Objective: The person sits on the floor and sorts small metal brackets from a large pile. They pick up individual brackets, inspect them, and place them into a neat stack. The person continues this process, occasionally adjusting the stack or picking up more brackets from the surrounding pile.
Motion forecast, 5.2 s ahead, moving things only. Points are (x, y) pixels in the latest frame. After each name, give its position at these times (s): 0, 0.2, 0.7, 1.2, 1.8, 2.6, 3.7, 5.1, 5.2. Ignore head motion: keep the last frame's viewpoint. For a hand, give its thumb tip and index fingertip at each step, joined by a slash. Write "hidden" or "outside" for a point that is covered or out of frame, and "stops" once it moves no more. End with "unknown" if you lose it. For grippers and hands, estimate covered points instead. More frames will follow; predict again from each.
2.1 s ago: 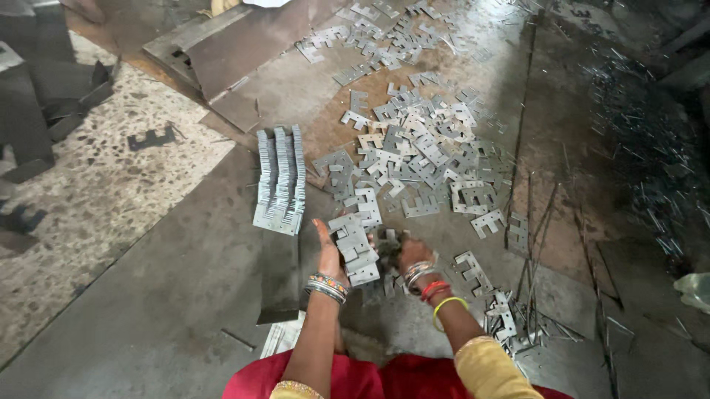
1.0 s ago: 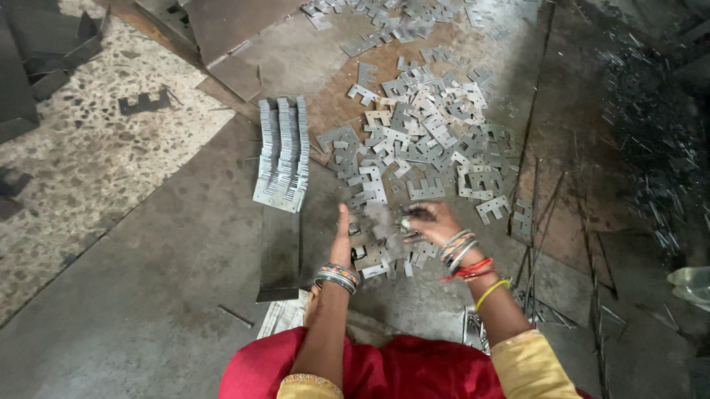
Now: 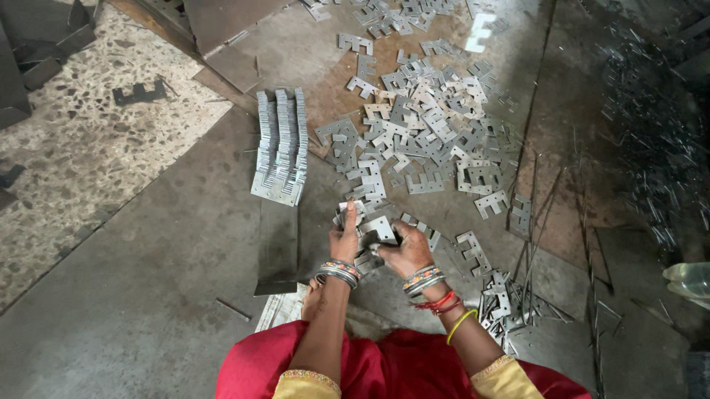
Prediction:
handful of E-shaped metal plates: (364, 233) (368, 232) (365, 233) (364, 236) (372, 241) (368, 239) (334, 209) stops
left hand: (351, 206)/(355, 217) (347, 205)/(348, 219) (351, 208)/(352, 210) (348, 208)/(351, 213) (353, 207)/(373, 214) (343, 200)/(360, 203) (315, 172)/(315, 170) (313, 175)/(328, 174) (317, 176)/(330, 174)
right hand: (380, 248)/(387, 233) (381, 249)/(381, 234) (377, 250)/(383, 230) (412, 249)/(408, 236) (451, 233)/(453, 217) (408, 210)/(409, 197) (389, 210)/(393, 189) (394, 220)/(400, 206) (393, 247)/(394, 224)

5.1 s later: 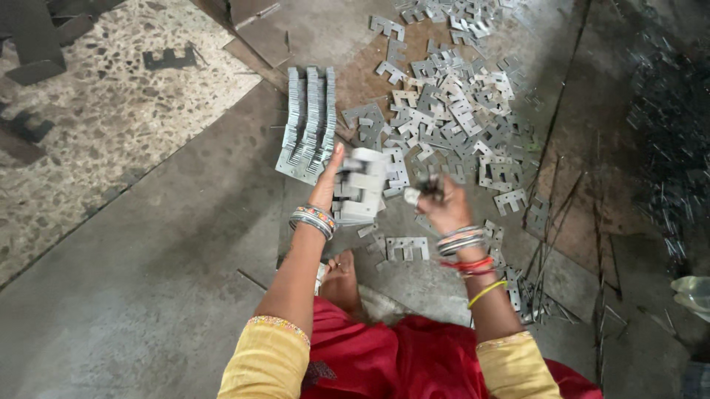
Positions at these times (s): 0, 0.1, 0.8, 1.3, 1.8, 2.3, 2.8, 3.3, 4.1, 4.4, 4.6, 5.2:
handful of E-shaped metal plates: (361, 186) (356, 185) (352, 181) (353, 183) (350, 181) (348, 175) (346, 176) (356, 197) (317, 226) (304, 214) (306, 210) (310, 192)
left hand: (341, 151)/(352, 153) (345, 153)/(354, 153) (353, 155)/(358, 155) (348, 151)/(354, 152) (350, 155)/(353, 160) (322, 142)/(331, 139) (333, 147)/(338, 145) (351, 159)/(357, 158) (304, 247)/(308, 207) (274, 185)/(288, 179) (271, 180)/(288, 171) (284, 173)/(274, 159)
right hand: (414, 205)/(421, 191) (409, 232)/(412, 209) (431, 205)/(437, 192) (427, 202)/(428, 184) (380, 239)/(390, 223) (394, 164)/(402, 154) (415, 184)/(421, 178) (385, 167)/(384, 135) (326, 240)/(324, 197) (318, 233)/(323, 188) (318, 231)/(323, 185) (326, 216)/(334, 173)

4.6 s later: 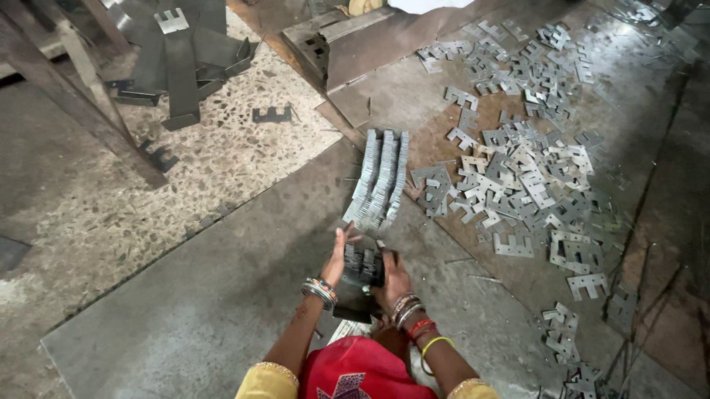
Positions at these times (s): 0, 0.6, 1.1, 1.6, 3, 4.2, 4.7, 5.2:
handful of E-shaped metal plates: (363, 264) (369, 247) (373, 217) (373, 213) hidden hidden hidden hidden
long stack of E-shaped plates: (379, 180) (379, 180) (378, 160) (381, 163) (378, 179) stops
E-shaped metal plate: hidden hidden hidden hidden hidden (454, 303) (420, 306) (420, 302)
left hand: (336, 232)/(351, 225) (348, 227)/(341, 213) (347, 183)/(339, 175) (351, 188)/(349, 178) (381, 188)/(377, 179) (428, 291)/(439, 293) (407, 299)/(420, 283) (415, 300)/(424, 283)
right hand: (371, 286)/(382, 243) (381, 273)/(394, 232) (377, 237)/(404, 201) (373, 235)/(404, 197) (443, 267)/(450, 233) (518, 325)/(519, 310) (546, 359)/(552, 344) (498, 337)/(531, 342)

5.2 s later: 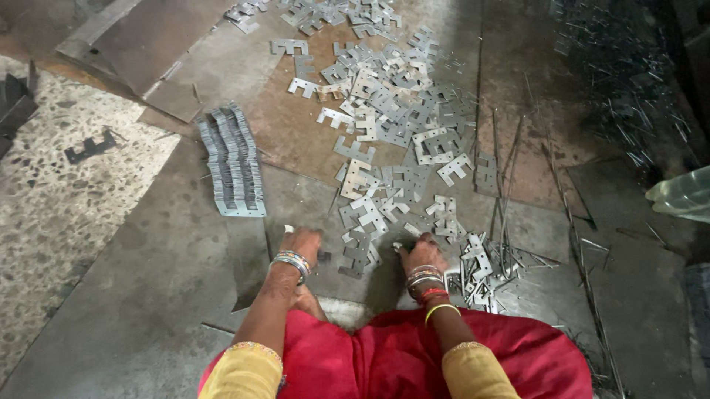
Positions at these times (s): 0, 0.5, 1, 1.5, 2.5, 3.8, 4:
E-shaped metal plate: (322, 255) (336, 241) (353, 225) (304, 227) (326, 243) stops
E-shaped metal plate: hidden hidden (387, 223) (363, 257) (351, 256) (367, 248) (367, 248)
left hand: (316, 255)/(318, 236) (339, 234)/(326, 210) (355, 227)/(353, 231) (314, 224)/(312, 231) (332, 246)/(320, 243) (330, 239)/(318, 238) (329, 239)/(317, 237)
right hand: (399, 249)/(426, 239) (405, 257)/(424, 246) (383, 242)/(388, 225) (356, 266)/(382, 247) (347, 257)/(377, 244) (364, 261)/(384, 242) (363, 262)/(387, 240)

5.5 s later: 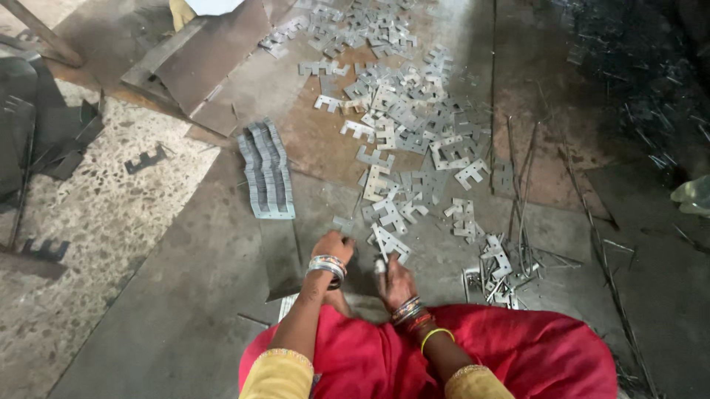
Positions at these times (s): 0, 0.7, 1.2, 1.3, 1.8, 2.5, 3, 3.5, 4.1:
E-shaped metal plate: (380, 246) (367, 258) (369, 249) (368, 252) (370, 259) (382, 247) (374, 255) (378, 257) (384, 254)

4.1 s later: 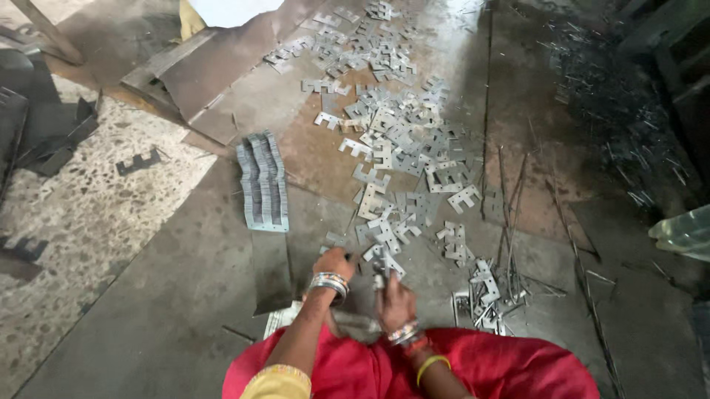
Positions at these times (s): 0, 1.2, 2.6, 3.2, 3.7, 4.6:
E-shaped metal plate: (351, 258) (350, 255) (354, 262) (353, 265) (347, 264) (344, 237)
E-shaped metal plate: (382, 266) (370, 266) (392, 256) (393, 261) (371, 271) (399, 270)
left hand: (353, 254)/(344, 255) (356, 252)/(346, 252) (342, 247)/(336, 247) (336, 244)/(330, 248) (334, 245)/(328, 248) (354, 235)/(349, 233)
right hand: (381, 285)/(388, 269) (381, 289)/(389, 272) (395, 289)/(397, 269) (406, 283)/(401, 267) (394, 290)/(391, 279) (408, 284)/(410, 273)

